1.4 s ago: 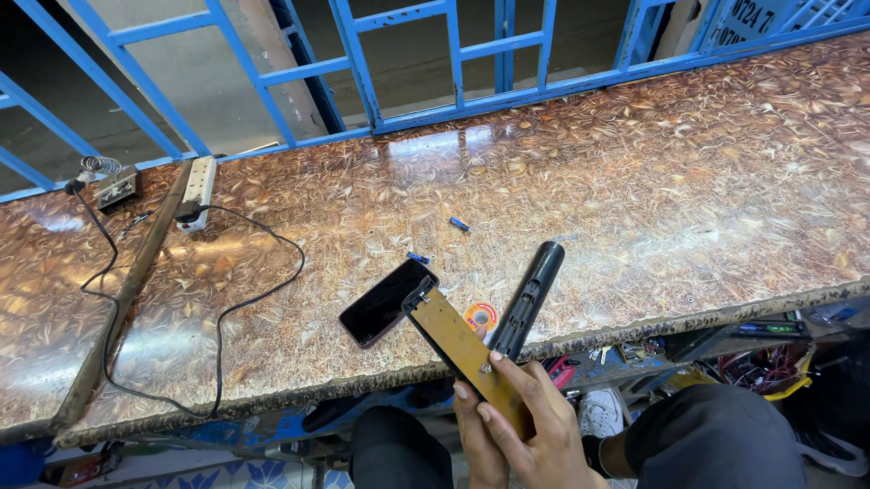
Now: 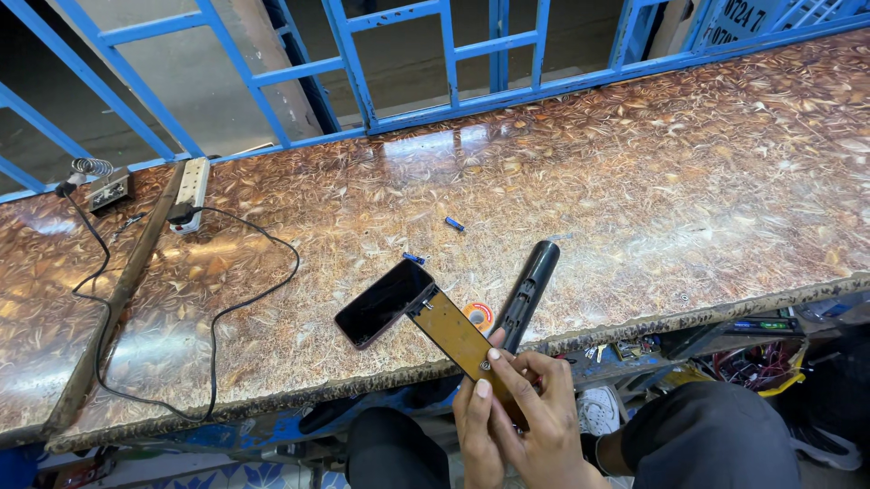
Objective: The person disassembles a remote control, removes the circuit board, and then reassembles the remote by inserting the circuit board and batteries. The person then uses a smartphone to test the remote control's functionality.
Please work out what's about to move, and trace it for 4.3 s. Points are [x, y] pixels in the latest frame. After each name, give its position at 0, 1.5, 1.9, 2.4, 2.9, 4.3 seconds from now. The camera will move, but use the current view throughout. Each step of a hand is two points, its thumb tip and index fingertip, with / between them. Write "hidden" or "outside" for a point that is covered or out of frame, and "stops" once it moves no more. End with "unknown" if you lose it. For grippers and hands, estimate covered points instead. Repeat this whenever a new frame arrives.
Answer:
remote control body with circuit board and keypad: [469, 353] [460, 369] [463, 383] [456, 403] [473, 422] [446, 410]
left hand: [486, 379]/[498, 335] [459, 375]/[484, 344] [433, 374]/[438, 332] [396, 384]/[399, 348] [439, 425]/[433, 387] [413, 387]/[427, 345]
right hand: [489, 395]/[496, 351] [490, 398]/[477, 407] [497, 404]/[485, 414] [495, 414]/[479, 420] [503, 423]/[491, 430] [481, 433]/[466, 430]

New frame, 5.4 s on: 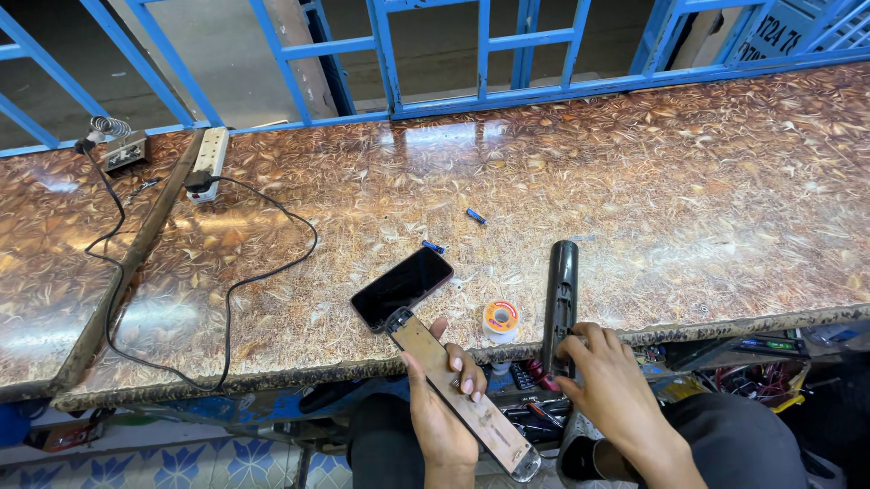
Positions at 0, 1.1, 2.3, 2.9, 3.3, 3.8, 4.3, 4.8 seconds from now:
remote control body with circuit board and keypad: [461, 394] [464, 393] [437, 406] [440, 398] [439, 398] stops
black remote back cover: [560, 307] [569, 282] [440, 392] [442, 385] [441, 387] [441, 388] [441, 387] [435, 392]
left hand: [405, 357]/[443, 321] [401, 361]/[439, 324] [372, 373]/[406, 325] [378, 372]/[414, 324] [375, 374]/[416, 323] [379, 370]/[415, 322] [379, 371]/[413, 322] [388, 367]/[403, 326]
right hand: [557, 385]/[562, 358] [573, 339]/[594, 290] [485, 443]/[472, 387] [476, 440]/[470, 383] [476, 437]/[468, 384] [477, 437]/[469, 387] [478, 437]/[468, 387] [474, 444]/[471, 386]

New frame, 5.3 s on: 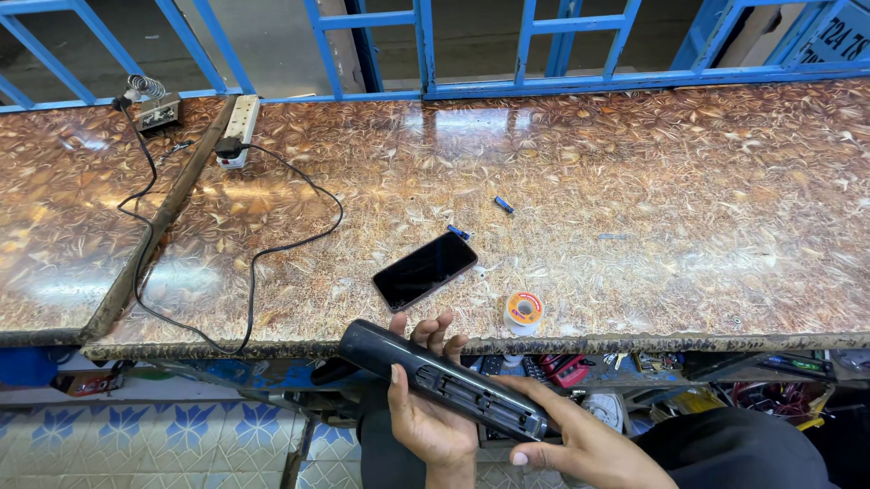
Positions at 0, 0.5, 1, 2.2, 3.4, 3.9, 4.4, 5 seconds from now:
remote control body with circuit board and keypad: [443, 390] [442, 397] [457, 396] [510, 405] [514, 420] [482, 400] [470, 402] [463, 394]
black remote back cover: [444, 380] [443, 387] [458, 388] [515, 401] [521, 416] [487, 395] [474, 397] [466, 390]
left hand: [395, 370]/[402, 319] [401, 386]/[401, 333] [421, 373]/[433, 327] [516, 416]/[519, 362] [489, 358]/[508, 334] [452, 351]/[467, 334] [409, 344]/[430, 323] [450, 342]/[472, 347]
right hand: [510, 458]/[491, 383] [518, 448]/[492, 391] [505, 444]/[498, 423] [524, 442]/[496, 402] [515, 396]/[511, 421] [499, 391]/[517, 416] [496, 463]/[500, 436] [476, 445]/[479, 429]

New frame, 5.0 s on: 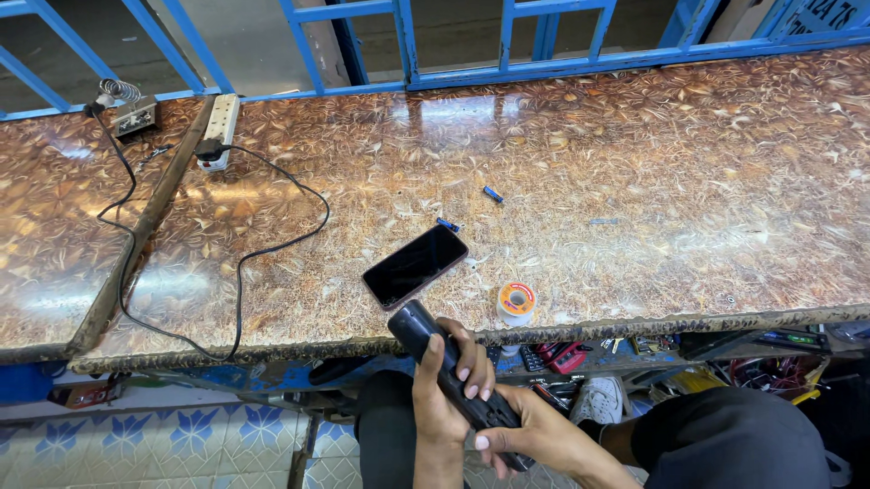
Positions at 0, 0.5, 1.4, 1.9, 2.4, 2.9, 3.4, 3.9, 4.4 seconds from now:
remote control body with circuit board and keypad: [457, 390] [460, 380] [445, 385] [462, 365] [476, 368] [469, 375] [473, 370] [456, 374] [446, 371]
left hand: [440, 339]/[462, 343] [460, 337]/[458, 351] [406, 337]/[416, 348] [445, 336]/[448, 325] [474, 343]/[471, 335] [444, 331]/[442, 324] [450, 331]/[454, 314] [427, 333]/[440, 312] [415, 335]/[426, 317]
right hand: [472, 440]/[476, 423] [470, 417]/[487, 401] [464, 419]/[459, 382] [488, 392]/[490, 398] [497, 382]/[505, 407] [495, 390]/[471, 388] [508, 397]/[472, 379] [509, 434]/[465, 386] [512, 438]/[463, 385]

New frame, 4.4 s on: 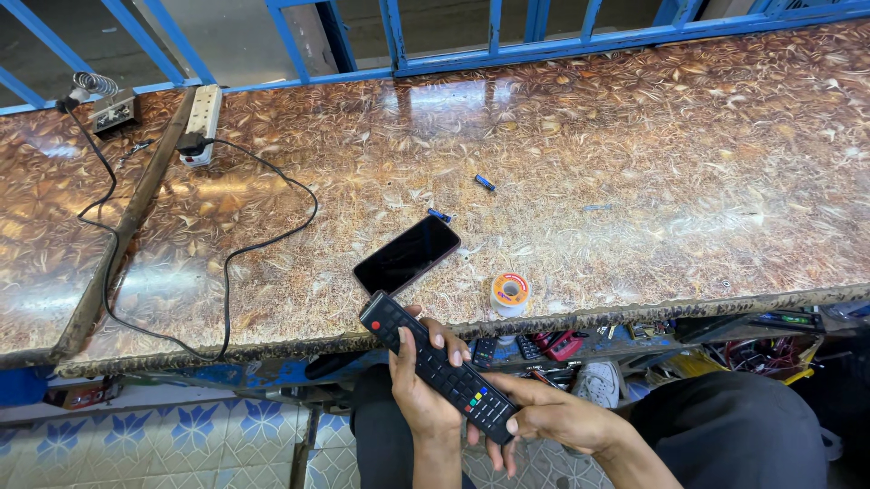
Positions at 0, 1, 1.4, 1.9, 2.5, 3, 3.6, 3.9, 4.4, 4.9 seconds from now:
remote control body with circuit board and keypad: [440, 367] [436, 364] [441, 356] [440, 366] [410, 337] [413, 334] [413, 330] [414, 333] [419, 332] [422, 330]
black remote back cover: hidden hidden hidden [444, 361] [411, 334] [414, 331] [413, 328] [415, 331] [420, 330] [423, 327]
blue battery: [439, 215] [439, 215] [439, 215] [439, 215] [439, 215] [435, 210] [448, 236] [422, 336] [425, 341] [429, 340]
left hand: [407, 332]/[419, 313] [370, 345]/[425, 326] [385, 336]/[435, 316] [403, 331]/[419, 319] [381, 326]/[402, 285] [386, 317]/[418, 292] [392, 320]/[422, 285] [388, 320]/[414, 293] [394, 322]/[423, 292] [399, 318]/[431, 291]
right hand: [509, 432]/[458, 380] [481, 440]/[464, 407] [471, 427]/[476, 414] [476, 397]/[472, 411] [466, 323]/[474, 351] [447, 212]/[449, 206] [455, 247]/[459, 239] [432, 356]/[438, 350] [449, 366]/[437, 361] [437, 358]/[441, 301]

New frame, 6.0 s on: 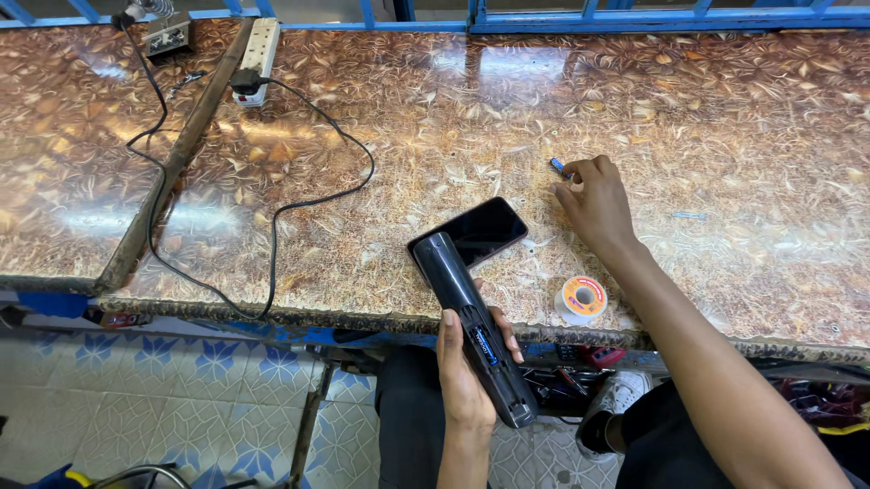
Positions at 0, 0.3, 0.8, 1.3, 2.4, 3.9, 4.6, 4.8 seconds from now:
remote control body with circuit board and keypad: [472, 331] [467, 329] [462, 331] [439, 332] [451, 331] [567, 303] [594, 351] [600, 344]
black remote back cover: [473, 329] [468, 327] [463, 329] [441, 330] [453, 329] hidden hidden hidden
blue battery: [485, 346] [478, 343] [471, 345] [453, 341] [466, 343] hidden hidden hidden
blue battery: [559, 167] [562, 167] [551, 173] [486, 377] [493, 378] hidden hidden hidden
left hand: [450, 315]/[479, 283] [443, 314]/[472, 282] [436, 317]/[466, 287] [411, 322]/[438, 289] [425, 321]/[452, 288] [456, 294]/[449, 277] [491, 256]/[450, 223] [492, 255]/[452, 227]
right hand: [556, 186]/[566, 168] [564, 179]/[570, 167] [563, 180]/[555, 165] [505, 403]/[495, 386] [520, 413]/[496, 395] [559, 359]/[532, 316] [572, 372]/[553, 367] [576, 361]/[560, 359]

